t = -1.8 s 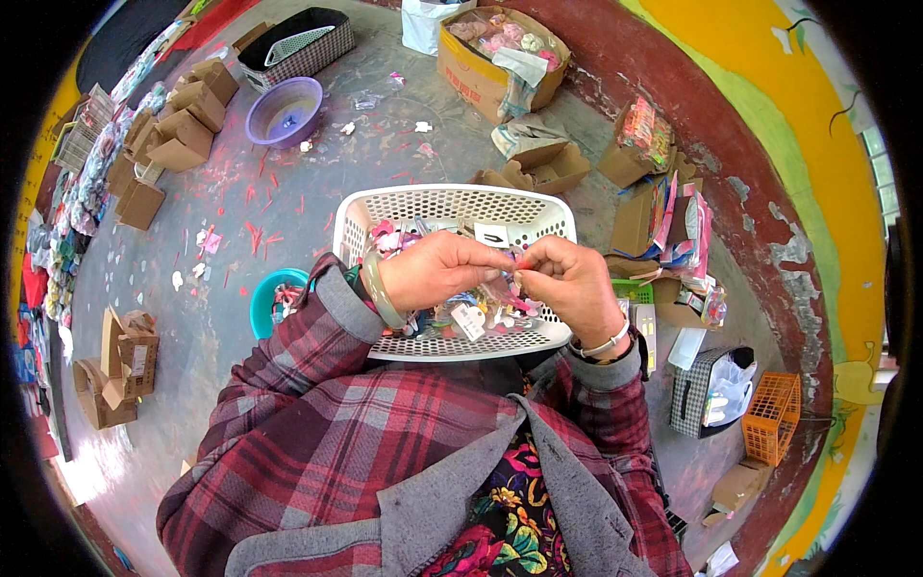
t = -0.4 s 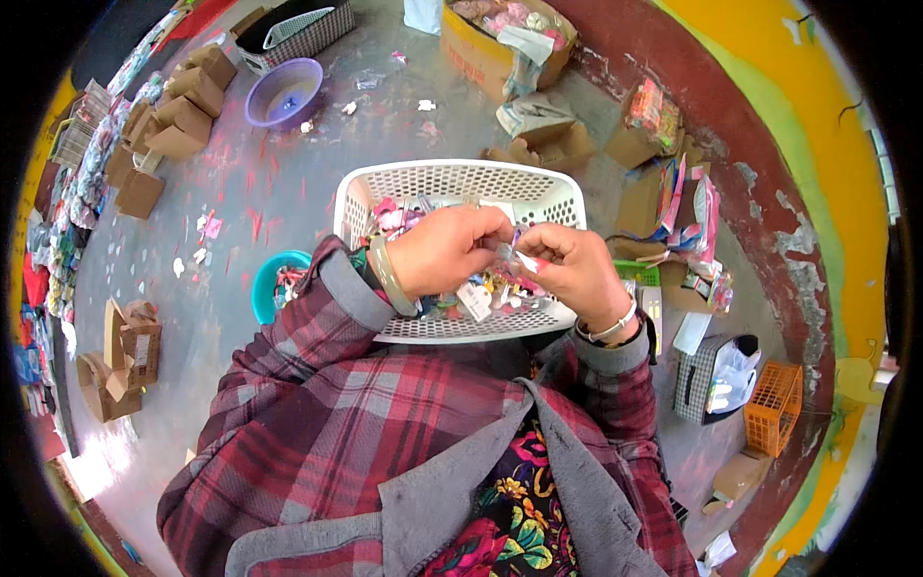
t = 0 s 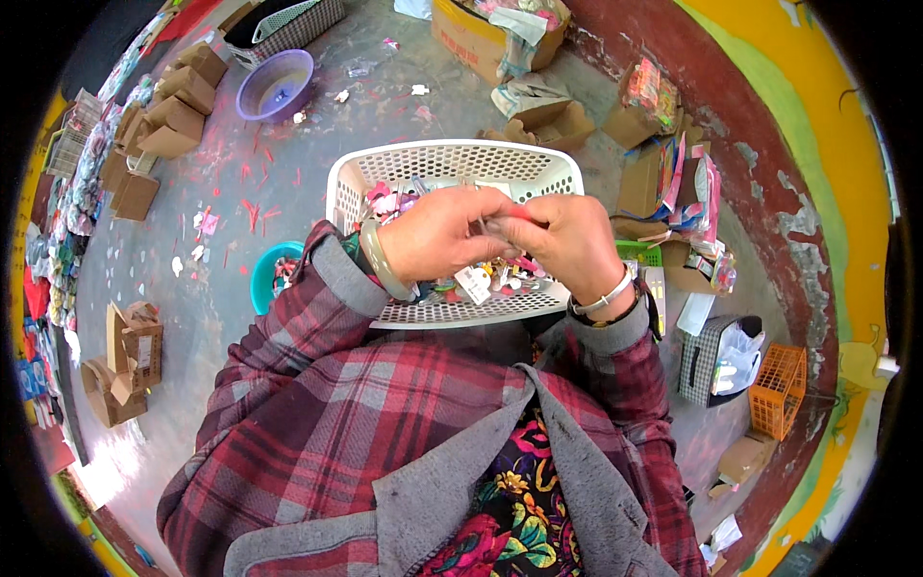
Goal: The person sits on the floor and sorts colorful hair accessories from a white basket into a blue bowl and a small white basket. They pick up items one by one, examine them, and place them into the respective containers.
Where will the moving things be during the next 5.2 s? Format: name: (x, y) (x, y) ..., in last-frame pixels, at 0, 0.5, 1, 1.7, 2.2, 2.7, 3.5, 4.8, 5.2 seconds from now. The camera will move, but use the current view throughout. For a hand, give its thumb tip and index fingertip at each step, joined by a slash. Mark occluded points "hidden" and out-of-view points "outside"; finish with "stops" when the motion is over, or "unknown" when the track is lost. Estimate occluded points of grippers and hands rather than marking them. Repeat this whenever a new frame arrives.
small clear self-seal plastic bag: (499, 228) (486, 191) (489, 189) (475, 155) (427, 129) (431, 138) (448, 162) (495, 206) (497, 209)
blue polka-dot snap hair clip: hidden hidden hidden (525, 228) (515, 218) (509, 212) (522, 234) (504, 201) (502, 200)
left hand: (497, 251)/(517, 211) (494, 207)/(498, 151) (503, 216)/(506, 180) (446, 154)/(455, 144) (403, 131)/(410, 120) (418, 137)/(424, 128) (445, 156)/(454, 150) (489, 203)/(496, 196) (490, 203)/(496, 197)
right hand: (507, 220)/(523, 231) (509, 174)/(524, 202) (509, 185)/(522, 188) (524, 157)/(527, 156) (530, 224)/(525, 217) (514, 217)/(516, 212) (547, 232)/(533, 224) (525, 200)/(517, 187) (522, 198)/(518, 185)

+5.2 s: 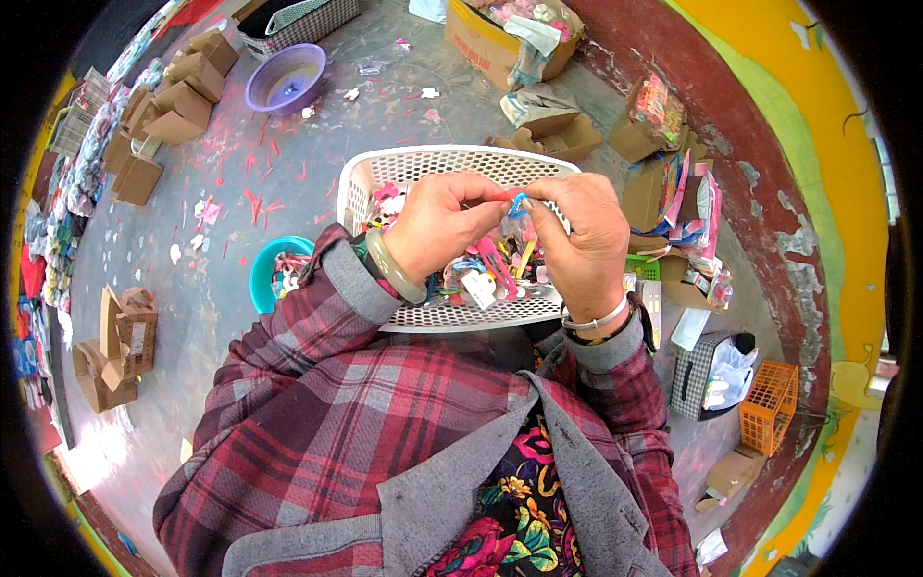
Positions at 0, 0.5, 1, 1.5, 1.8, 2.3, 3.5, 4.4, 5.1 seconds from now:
blue polka-dot snap hair clip: (518, 206) (511, 217) (510, 233) (513, 232) (511, 228) (510, 230) (513, 239) (512, 237) hidden
left hand: (504, 208)/(510, 203) (502, 202)/(513, 196) (497, 198)/(510, 198) (508, 209)/(517, 202) (500, 199)/(514, 196) (499, 196)/(514, 192) (511, 215)/(524, 209) (508, 218)/(508, 226) (506, 237)/(512, 227)
right hand: (538, 206)/(535, 192) (526, 215)/(521, 198) (527, 214)/(531, 191) (537, 206)/(529, 200) (546, 199)/(530, 201) (560, 207)/(565, 188) (533, 219)/(532, 199) (529, 224)/(529, 205) (525, 228)/(528, 211)

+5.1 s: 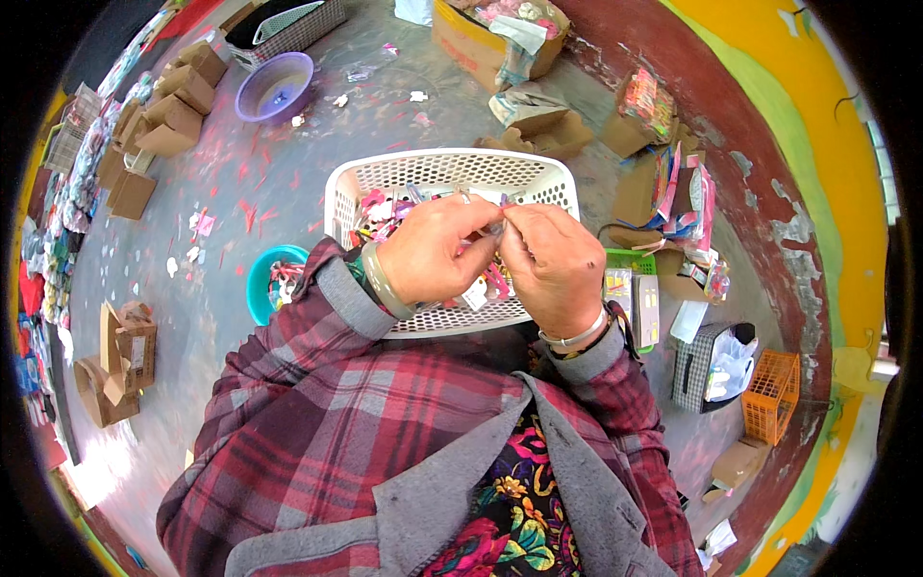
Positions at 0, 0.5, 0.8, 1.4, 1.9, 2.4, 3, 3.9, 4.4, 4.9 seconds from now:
small clear self-seal plastic bag: (498, 231) (500, 230) (496, 226) (488, 218) (481, 215) (483, 217) (486, 222) (486, 225) (493, 226) (502, 237)
blue polka-dot snap hair clip: hidden hidden hidden (488, 218) (481, 215) (482, 216) (484, 222) (484, 226) (492, 233) (496, 244)
left hand: (493, 239)/(499, 228) (493, 228)/(502, 216) (491, 229)/(507, 215) (467, 193)/(479, 191) (459, 189)/(472, 188) (463, 192)/(476, 189) (466, 196)/(478, 193) (471, 197)/(483, 197) (476, 196)/(488, 199) (489, 208)/(499, 209)
right hand: (511, 229)/(514, 212) (514, 226)/(519, 216) (513, 243)/(520, 217) (634, 204)/(627, 199) (624, 276)/(621, 279) (606, 294)/(608, 293) (602, 311)/(598, 302) (617, 295)/(606, 294) (647, 243)/(641, 254) (528, 225)/(520, 220)

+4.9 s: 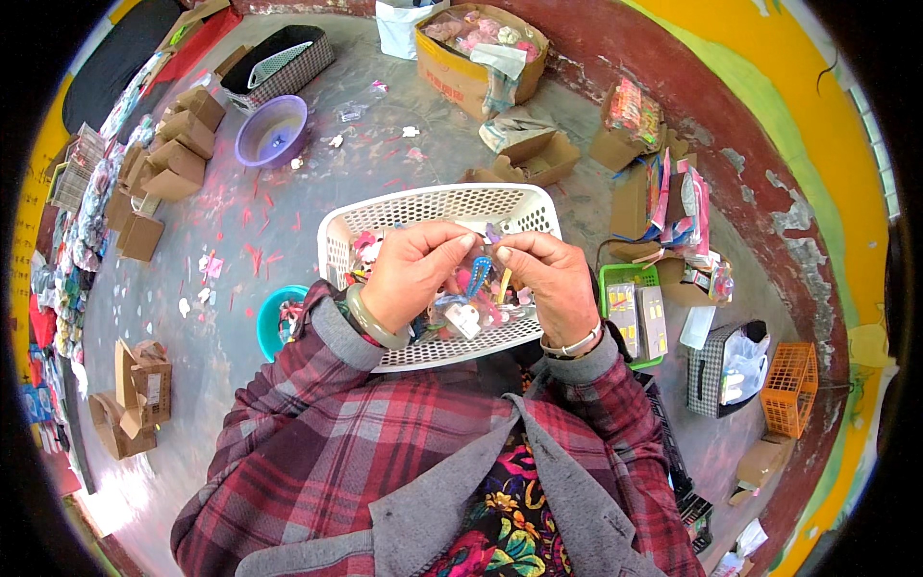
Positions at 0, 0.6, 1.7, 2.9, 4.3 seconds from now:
small clear self-seal plastic bag: (482, 268) (485, 276) (490, 288) (492, 290) (552, 185)
blue polka-dot snap hair clip: (477, 276) (482, 284) (487, 295) (486, 293) (549, 190)
left hand: (466, 242)/(478, 242) (479, 255)/(485, 255) (475, 256)/(490, 255) (486, 275)/(491, 272) (322, 241)/(334, 226)
right hand: (506, 255)/(498, 250) (507, 260)/(499, 252) (516, 270)/(499, 264) (506, 272)/(503, 272) (567, 190)/(565, 188)

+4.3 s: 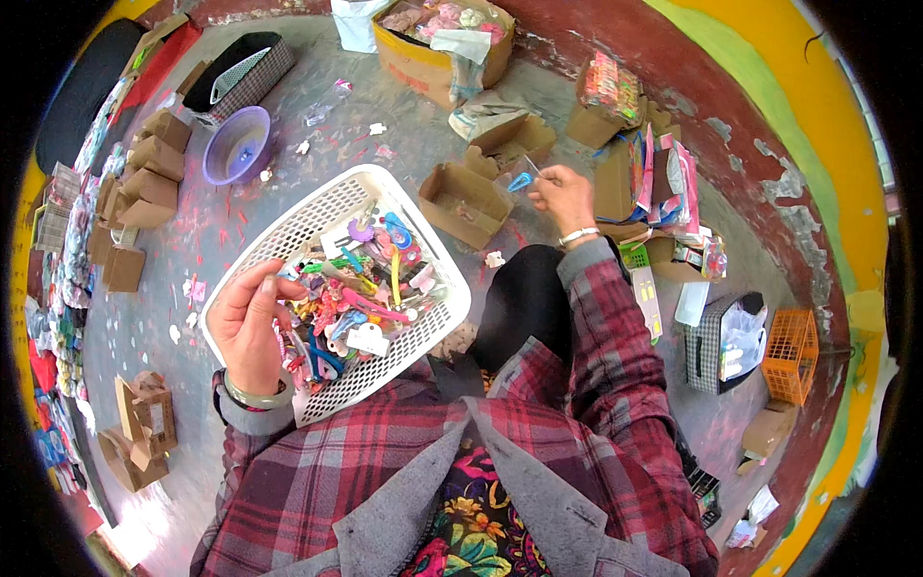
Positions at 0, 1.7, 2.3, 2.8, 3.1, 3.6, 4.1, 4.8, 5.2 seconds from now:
small clear plastic bag with red strip: hidden (605, 428) (605, 428) (606, 426) (608, 429) (660, 326) (399, 218) (423, 265) (436, 295)
left hand: (267, 282)/(279, 263) (355, 250)/(368, 231) (355, 256)/(368, 237) (357, 258)/(372, 242) (356, 259)/(371, 243) (374, 273)/(394, 256) (389, 269)/(413, 236) (382, 266)/(388, 243) (391, 298)/(399, 267)
right hand: (538, 180)/(536, 177) (596, 431)/(614, 434) (589, 418)/(595, 426) (612, 428)/(610, 429) (630, 430)/(628, 434) (692, 331)/(685, 323) (477, 224)/(471, 215) (472, 264)/(464, 261) (476, 272)/(473, 239)

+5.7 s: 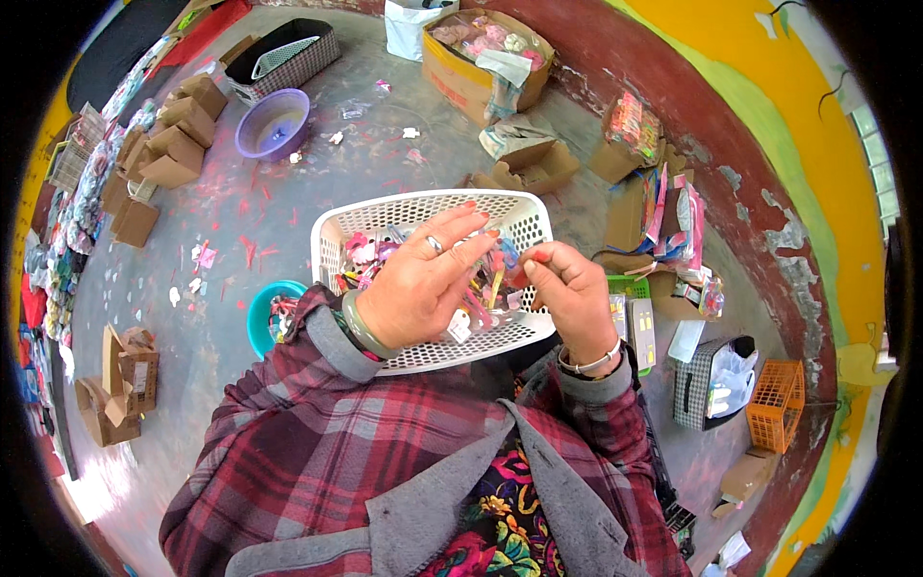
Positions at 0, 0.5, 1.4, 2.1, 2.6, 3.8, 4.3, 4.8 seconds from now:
small clear plastic bag with red strip: (512, 281) (505, 294) (496, 293) (496, 301) (488, 293) (505, 321) (509, 322) (510, 313)
left hand: (469, 276)/(491, 235) (484, 298)/(496, 288) (483, 280)/(494, 284) (486, 295)/(506, 295) (494, 298)/(512, 274) (477, 330)/(495, 318) (488, 350)/(510, 313) (489, 339)/(505, 307)
right hand: (531, 265)/(522, 264) (525, 290)/(523, 277) (517, 281)/(513, 280) (499, 303)/(506, 297) (494, 291)/(503, 281) (515, 332)/(518, 327) (508, 333)/(516, 343) (508, 319)/(521, 326)

